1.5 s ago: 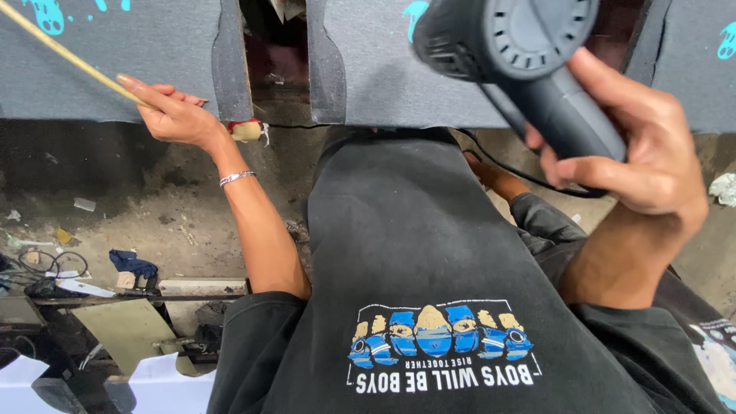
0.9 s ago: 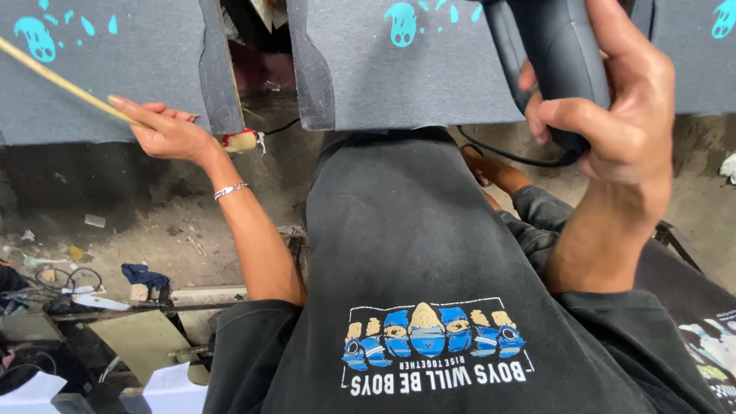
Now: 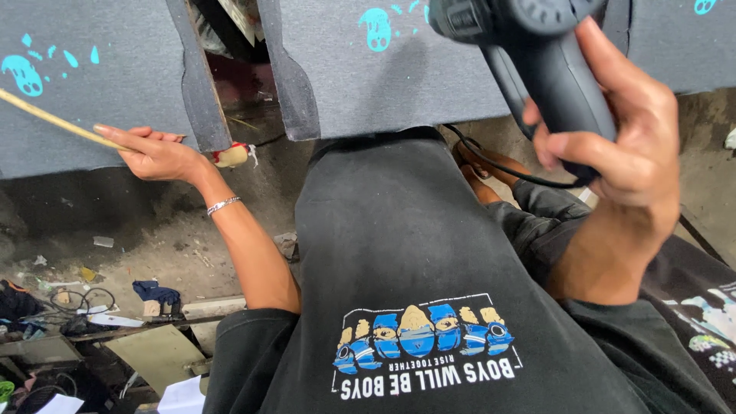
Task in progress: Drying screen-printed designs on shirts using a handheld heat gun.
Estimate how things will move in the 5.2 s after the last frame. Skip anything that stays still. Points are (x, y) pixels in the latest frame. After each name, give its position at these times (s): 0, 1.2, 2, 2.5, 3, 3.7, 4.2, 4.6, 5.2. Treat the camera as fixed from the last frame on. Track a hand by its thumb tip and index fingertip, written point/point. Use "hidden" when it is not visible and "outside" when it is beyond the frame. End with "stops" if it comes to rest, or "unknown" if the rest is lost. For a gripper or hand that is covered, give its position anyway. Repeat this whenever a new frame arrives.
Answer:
black heat gun: (538, 52) (571, 64) (257, 53) outside outside outside outside outside outside
yellow extension cable: (60, 122) (65, 130) outside outside outside outside outside outside outside
left hand: (107, 135)/(151, 135) (109, 141)/(148, 138) outside/(19, 207) outside outside outside outside stops
right hand: (546, 143)/(577, 10) (581, 163)/(616, 39) (337, 170)/(306, 78) (57, 215)/outside (29, 206)/(33, 65) outside outside (20, 254)/outside outside

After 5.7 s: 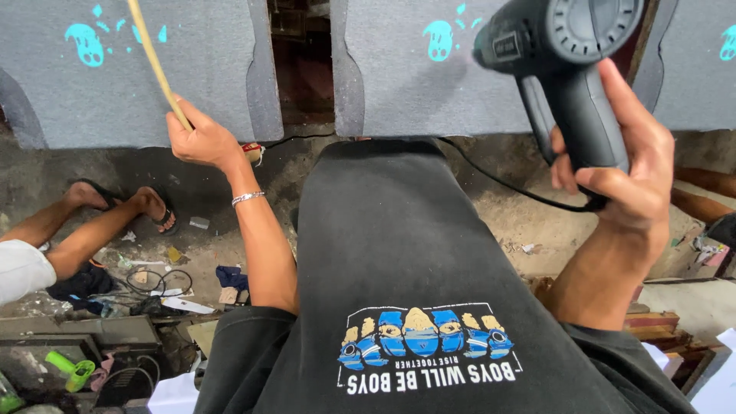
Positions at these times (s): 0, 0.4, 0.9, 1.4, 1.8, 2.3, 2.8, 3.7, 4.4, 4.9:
black heat gun: (563, 67) (571, 56) (587, 68) (606, 80) (636, 91) (660, 105) (523, 101) (483, 111) outside outside
yellow extension cable: (154, 62) (151, 58) (149, 54) (140, 44) (135, 43) (135, 44) (138, 68) (100, 75) outside outside
left hand: (174, 101)/(197, 131) (173, 102)/(198, 128) (175, 101)/(198, 127) (172, 102)/(195, 127) (170, 104)/(194, 131) (169, 104)/(190, 131) (164, 106)/(187, 129) (139, 136)/(144, 168) outside unknown
right hand: (581, 175)/(604, 58) (583, 158)/(616, 38) (584, 127)/(602, 21) (608, 170)/(656, 51) (642, 177)/(683, 63) (648, 144)/(673, 54) (562, 197)/(557, 96) (532, 225)/(506, 113) outside outside

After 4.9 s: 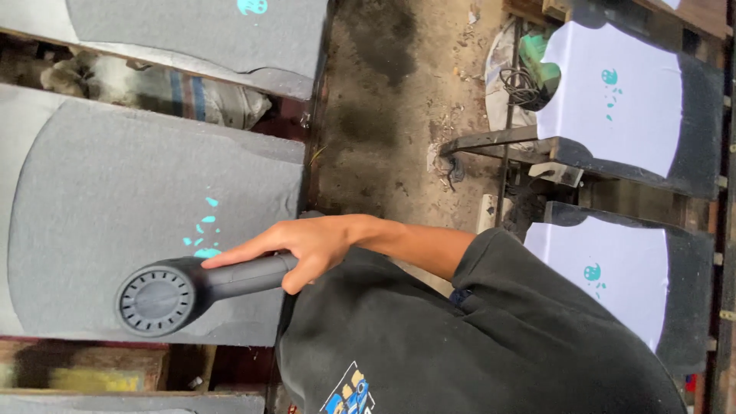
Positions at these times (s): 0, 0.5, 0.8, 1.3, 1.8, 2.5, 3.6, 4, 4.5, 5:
black heat gun: (190, 290) (388, 172) (385, 173) (412, 176) (404, 151) (379, 164) (406, 129) (431, 149) (439, 116) (460, 128)
yellow extension cable: (159, 257) (173, 189) (178, 205) (193, 216) (184, 210) (179, 212) (177, 217) (179, 210) (173, 208) (168, 199)
right hand: (287, 280)/(208, 261) (428, 257)/(420, 166) (429, 256)/(409, 165) (474, 247)/(451, 164) (451, 240)/(438, 147) (426, 252)/(410, 164) (446, 214)/(434, 121) (470, 228)/(461, 138) (475, 206)/(471, 116) (495, 208)/(496, 116)

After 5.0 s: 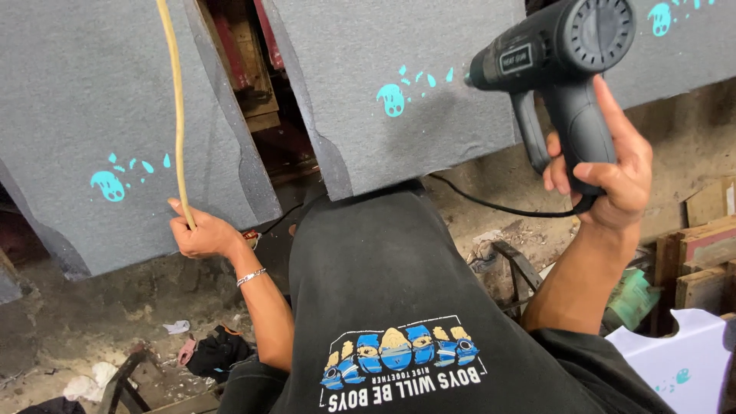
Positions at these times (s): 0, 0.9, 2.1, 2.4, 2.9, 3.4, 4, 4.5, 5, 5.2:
black heat gun: (560, 78) (453, 99) (394, 123) (133, 184) (61, 231) (36, 227) (30, 224) (68, 256) (75, 247) (51, 230)
yellow extension cable: (179, 109) (187, 124) (95, 209) outside outside outside outside outside outside outside
left hand: (172, 203)/(199, 224) (176, 202)/(203, 224) (93, 269)/(132, 286) outside outside stops
right hand: (579, 165)/(599, 73) (501, 186)/(489, 94) (464, 209)/(430, 114) (217, 263)/(173, 171) (101, 320)/(94, 225) (74, 316)/(69, 220) (65, 322)/(75, 219) (94, 353)/(97, 249) (102, 348)/(106, 240) (86, 315)/(76, 212)

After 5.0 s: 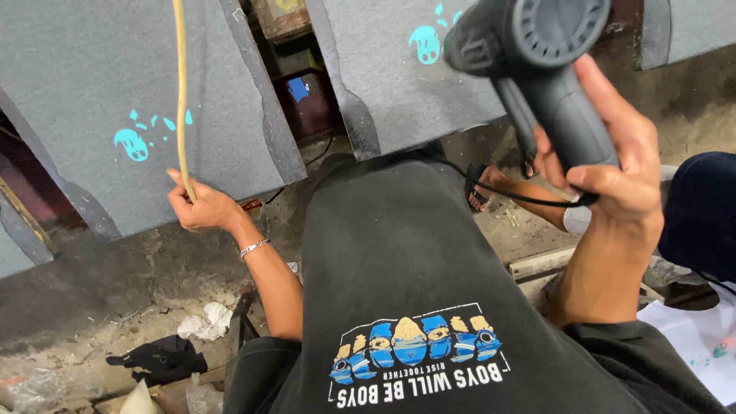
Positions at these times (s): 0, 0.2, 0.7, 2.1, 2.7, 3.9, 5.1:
black heat gun: (531, 67) (528, 38) (523, 35) (580, 27) (605, 32) (549, 74) (419, 78)
yellow extension cable: (183, 98) (179, 97) (185, 98) (176, 60) (177, 52) (183, 73) (178, 117)
left hand: (174, 175)/(196, 188) (172, 175)/(195, 188) (173, 174)/(197, 188) (170, 174)/(194, 190) (168, 174)/(192, 191) (172, 175)/(195, 191) (159, 189)/(181, 216)
right hand: (573, 176)/(577, 54) (564, 137)/(576, 8) (563, 141)/(561, 9) (602, 130)/(628, 2) (622, 138)/(651, 10) (590, 180)/(590, 66) (517, 178)/(468, 99)

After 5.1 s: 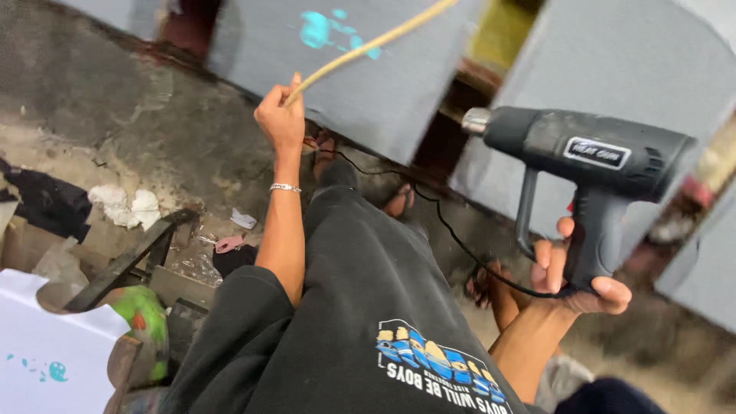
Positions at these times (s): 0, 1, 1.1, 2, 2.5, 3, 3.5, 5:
black heat gun: (587, 175) (343, 19) (342, 24) outside (304, 8) (313, 10) (337, 31) (374, 55)
yellow extension cable: (366, 47) outside outside outside outside outside outside outside
left hand: (297, 77)/(288, 109) outside outside outside outside stops
right hand: (600, 286)/(606, 213) (299, 118)/(373, 44) (294, 117)/(372, 43) (271, 86)/(353, 19) (260, 95)/(334, 24) (261, 101)/(338, 37) (289, 110)/(363, 46) (325, 123)/(407, 71)

